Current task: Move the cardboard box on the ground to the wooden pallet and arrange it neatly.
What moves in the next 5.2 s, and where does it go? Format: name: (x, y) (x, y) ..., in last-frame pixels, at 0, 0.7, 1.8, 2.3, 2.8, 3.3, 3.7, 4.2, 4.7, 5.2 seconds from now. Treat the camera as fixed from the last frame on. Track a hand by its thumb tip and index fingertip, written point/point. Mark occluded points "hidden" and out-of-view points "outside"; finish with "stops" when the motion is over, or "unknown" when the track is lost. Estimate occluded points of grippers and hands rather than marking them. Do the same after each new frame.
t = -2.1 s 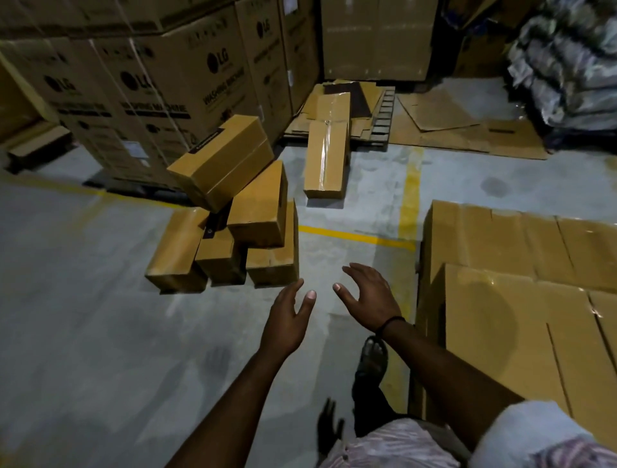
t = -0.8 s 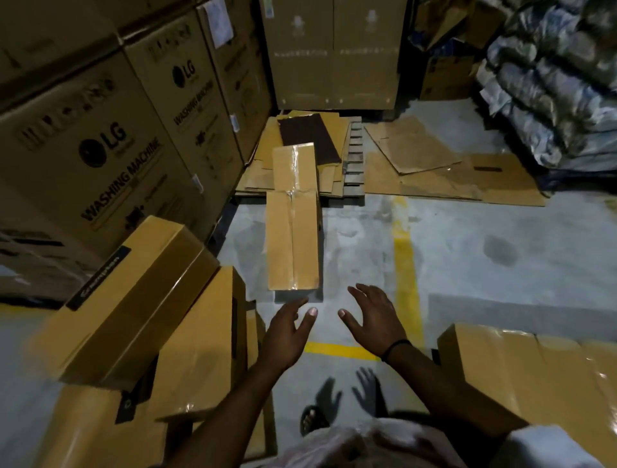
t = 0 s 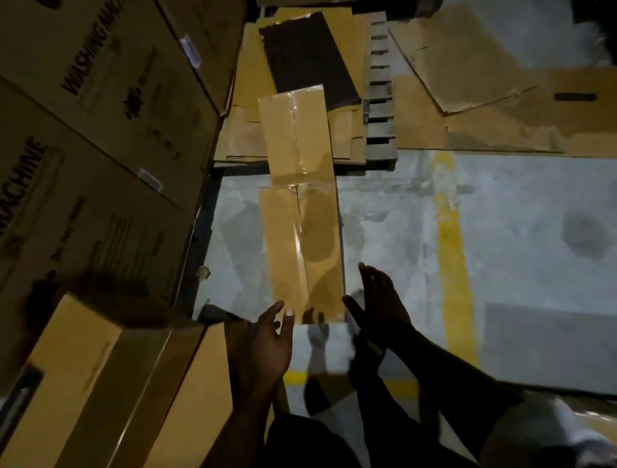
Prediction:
taped brown cardboard box: (302, 253) (301, 239) outside outside outside outside outside outside outside outside
left hand: (291, 308)/(288, 303) (297, 250)/(277, 237) outside outside outside outside outside outside outside outside
right hand: (345, 294)/(365, 262) (309, 256)/(333, 232) outside outside outside outside outside outside outside outside

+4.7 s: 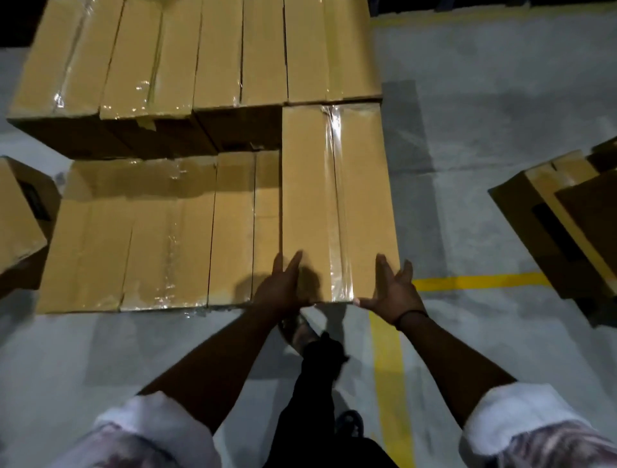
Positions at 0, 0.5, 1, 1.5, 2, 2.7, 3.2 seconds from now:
taped brown cardboard box: (338, 201) (345, 189) (342, 191) (343, 197) (340, 195) (326, 196) (326, 196)
left hand: (313, 304)/(300, 249) (317, 301)/(304, 248) (315, 300)/(304, 249) (316, 299)/(306, 252) (326, 300)/(324, 250) (486, 305)/(478, 246) outside
right hand: (355, 302)/(383, 254) (363, 302)/(391, 261) (376, 298)/(393, 259) (376, 295)/(392, 258) (379, 290)/(392, 256) (499, 298)/(525, 262) outside

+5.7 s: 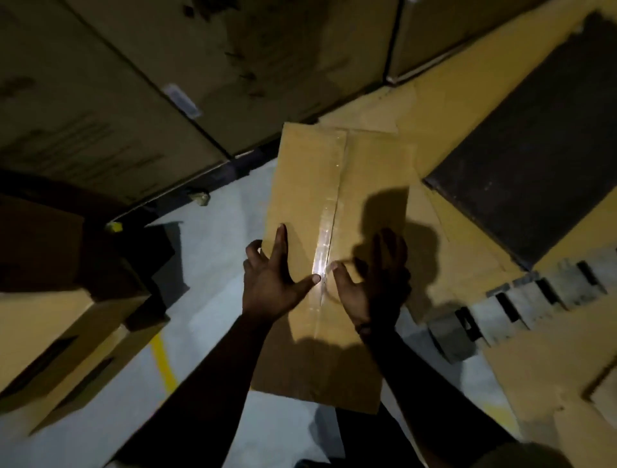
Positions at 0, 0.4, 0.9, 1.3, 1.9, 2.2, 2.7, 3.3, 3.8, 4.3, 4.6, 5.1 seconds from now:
taped brown cardboard box: (328, 261) outside hidden hidden hidden hidden hidden hidden hidden outside outside outside
left hand: (322, 277)/(279, 225) outside unknown
right hand: (339, 259)/(381, 235) outside/(119, 421) unknown

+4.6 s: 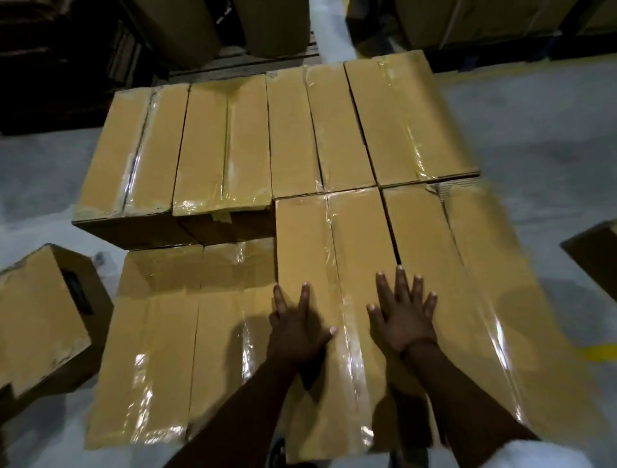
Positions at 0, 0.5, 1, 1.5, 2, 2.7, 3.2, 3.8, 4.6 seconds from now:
taped brown cardboard box: (342, 314) (337, 310) (337, 286) (333, 280) (333, 273) (333, 268) (334, 273) (333, 279) (335, 287)
left hand: (341, 327)/(306, 280) (340, 327)/(306, 286) (330, 367)/(312, 328) (329, 381)/(314, 348) (329, 383)/(312, 350) (327, 382)/(311, 349) (329, 383)/(312, 349) (328, 384)/(313, 351) (328, 379)/(310, 346)
right hand: (372, 300)/(386, 269) (374, 305)/(390, 276) (378, 351)/(399, 309) (384, 381)/(406, 337) (383, 381)/(405, 337) (386, 427)/(406, 364) (373, 405)/(397, 348) (371, 395)/(401, 344) (369, 392)/(399, 342)

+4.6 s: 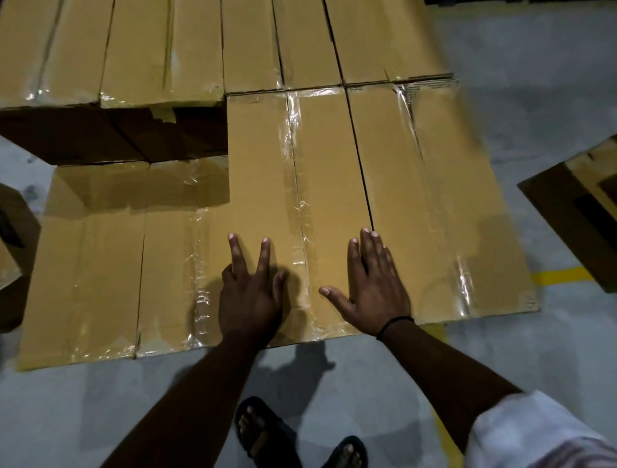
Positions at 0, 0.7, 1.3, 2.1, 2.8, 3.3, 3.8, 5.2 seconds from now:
taped brown cardboard box: (299, 212) (298, 206) (324, 221) stops
left hand: (283, 273)/(264, 241) (282, 273)/(264, 242) (39, 431)/outside unknown
right hand: (326, 284)/(359, 236) (328, 282)/(360, 238) (115, 390)/(156, 283) unknown

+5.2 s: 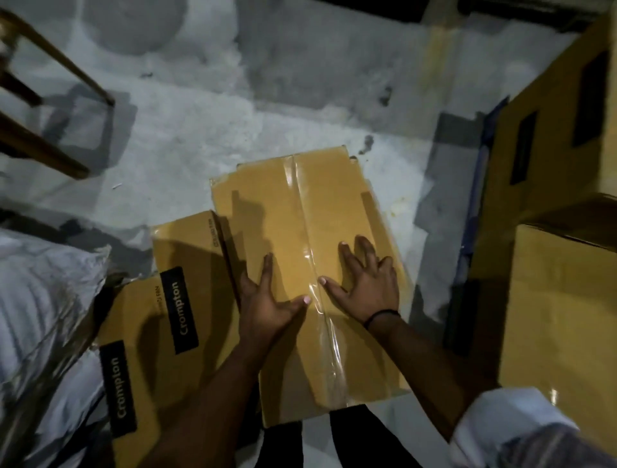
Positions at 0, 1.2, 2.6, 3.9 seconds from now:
brown Crompton cardboard box: (313, 280) outside outside outside
right hand: (324, 279)/(346, 243) outside outside outside

